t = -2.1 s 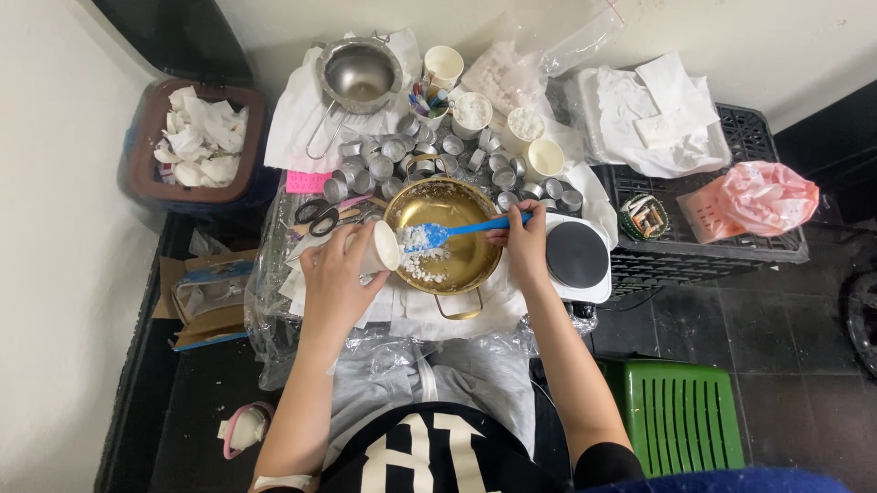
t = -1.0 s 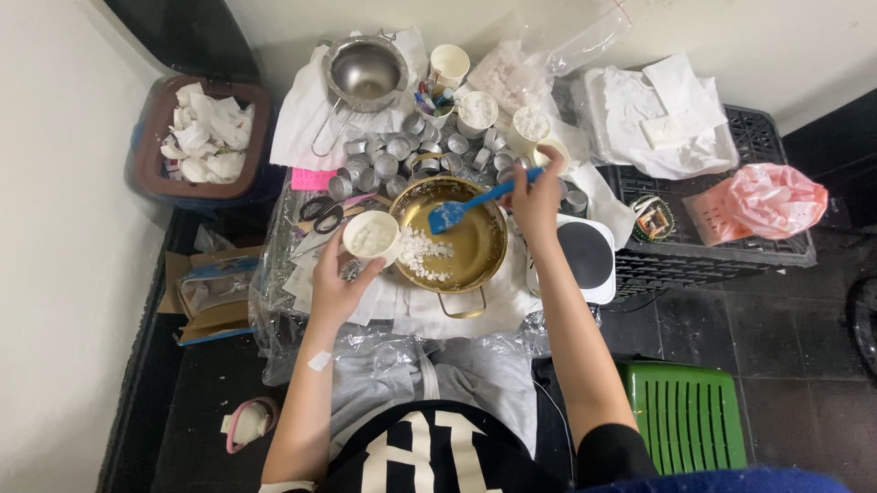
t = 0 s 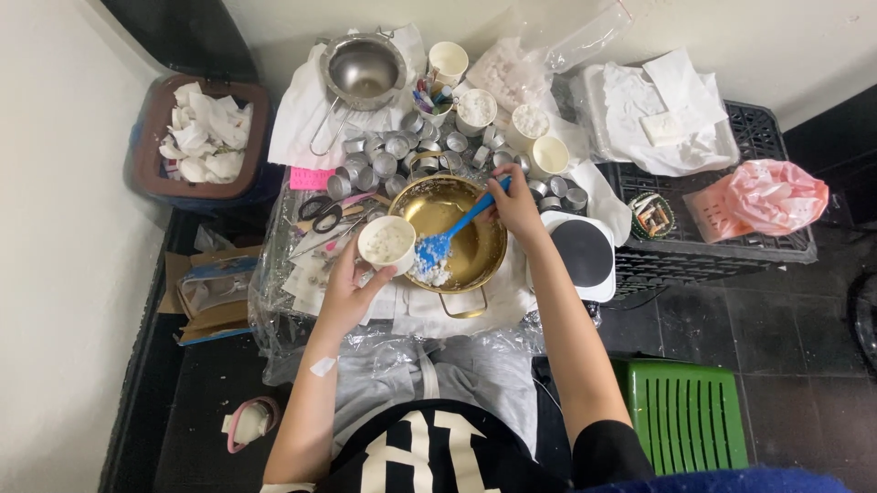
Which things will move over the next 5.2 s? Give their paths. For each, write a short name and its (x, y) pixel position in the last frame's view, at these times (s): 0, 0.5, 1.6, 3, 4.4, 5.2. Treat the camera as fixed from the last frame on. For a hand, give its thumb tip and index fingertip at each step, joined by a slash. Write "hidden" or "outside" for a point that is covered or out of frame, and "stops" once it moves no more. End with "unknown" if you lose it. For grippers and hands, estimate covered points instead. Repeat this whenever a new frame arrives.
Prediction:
gold two-handled pot: (447, 233) (447, 233) (447, 233) (478, 219) (476, 192) (469, 194)
blue silicone spatula: (463, 222) (491, 221) (464, 252) (510, 228) (535, 224) (534, 242)
paper cup of white flakes: (388, 244) (375, 244) (383, 252) hidden (465, 266) (465, 266)
left hand: (394, 269)/(374, 225) (387, 270)/(352, 226) (407, 272)/(358, 241) (410, 200)/(422, 198) (416, 206)/(412, 177) (409, 212)/(399, 182)
right hand: (488, 180)/(493, 174) (521, 193)/(542, 170) (479, 278)/(519, 236) (544, 232)/(574, 169) (566, 248)/(567, 242) (552, 257)/(556, 256)

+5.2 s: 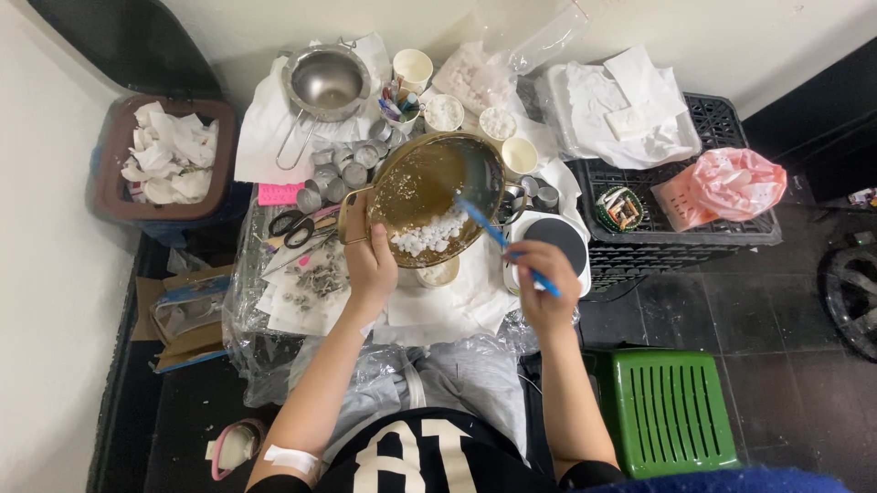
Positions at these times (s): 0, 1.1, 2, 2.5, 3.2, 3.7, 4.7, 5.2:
gold two-handled pot: (437, 199) (449, 204) (447, 210) (446, 211) (443, 212) (442, 215) (456, 220) (452, 218)
blue silicone spatula: (504, 242) (483, 262) (490, 264) (496, 269) (509, 259) (540, 233) (499, 251) (482, 266)
left hand: (378, 220)/(367, 191) (392, 224)/(391, 192) (397, 238)/(385, 197) (392, 241)/(381, 200) (387, 243)/(373, 200) (389, 241)/(374, 204) (413, 246)/(400, 208) (405, 242)/(393, 202)
right hand: (523, 256)/(526, 255) (508, 283)/(505, 283) (516, 281)/(511, 279) (523, 281)/(516, 279) (533, 272)/(525, 266) (580, 220)/(568, 225) (531, 252)/(528, 248) (511, 272)/(507, 274)

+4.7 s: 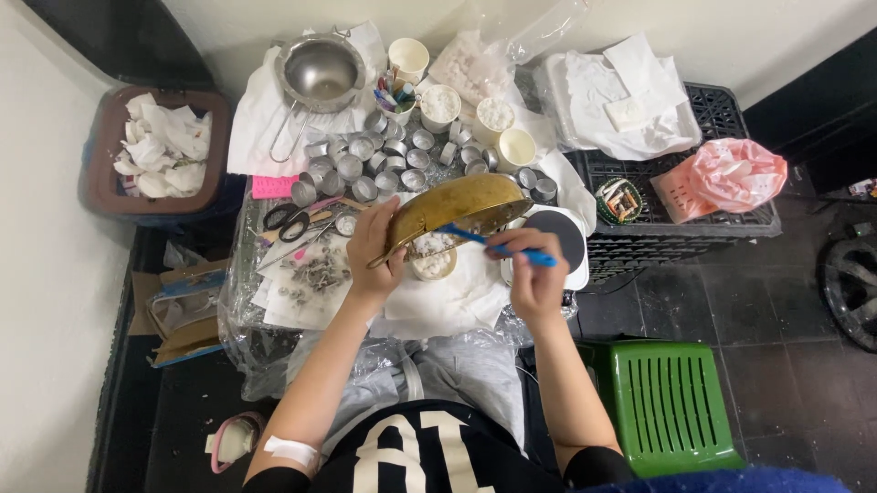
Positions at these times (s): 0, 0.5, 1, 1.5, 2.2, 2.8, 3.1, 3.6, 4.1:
blue silicone spatula: (495, 244) (477, 259) (465, 264) (471, 265) (478, 263) (476, 265) (507, 263) (469, 280) (474, 269)
right hand: (526, 244)/(523, 241) (507, 265)/(503, 267) (469, 287)/(478, 276) (474, 288)/(484, 277) (487, 277)/(490, 272) (491, 279)/(492, 275) (519, 278)/(519, 270) (463, 297)/(468, 291) (469, 283)/(476, 274)

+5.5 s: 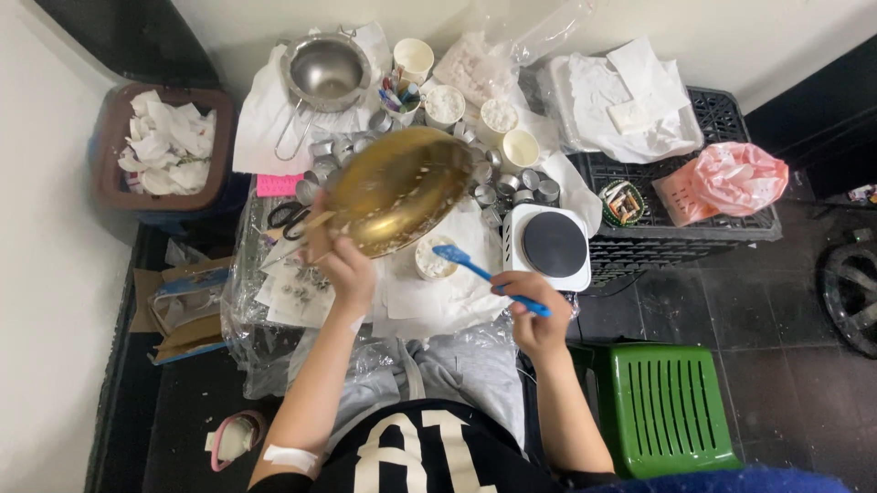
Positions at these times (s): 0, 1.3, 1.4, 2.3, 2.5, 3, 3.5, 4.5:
gold two-handled pot: (399, 192) (361, 215) (368, 219) (407, 212) (404, 209) (434, 202) (441, 202) (337, 208)
blue silicone spatula: (489, 278) (440, 242) (426, 246) (422, 282) (459, 286) (470, 262) (485, 277) (432, 228)
left hand: (346, 228)/(337, 196) (304, 250)/(308, 236) (308, 250)/(321, 243) (340, 244)/(350, 222) (339, 238)/(331, 205) (368, 234)/(357, 194) (380, 234)/(367, 194) (291, 243)/(272, 224)
right hand: (520, 297)/(514, 288) (497, 244)/(484, 247) (478, 250)/(467, 249) (455, 310)/(450, 311) (492, 299)/(483, 304) (482, 286)/(481, 278) (505, 291)/(497, 291) (501, 237)/(485, 235)

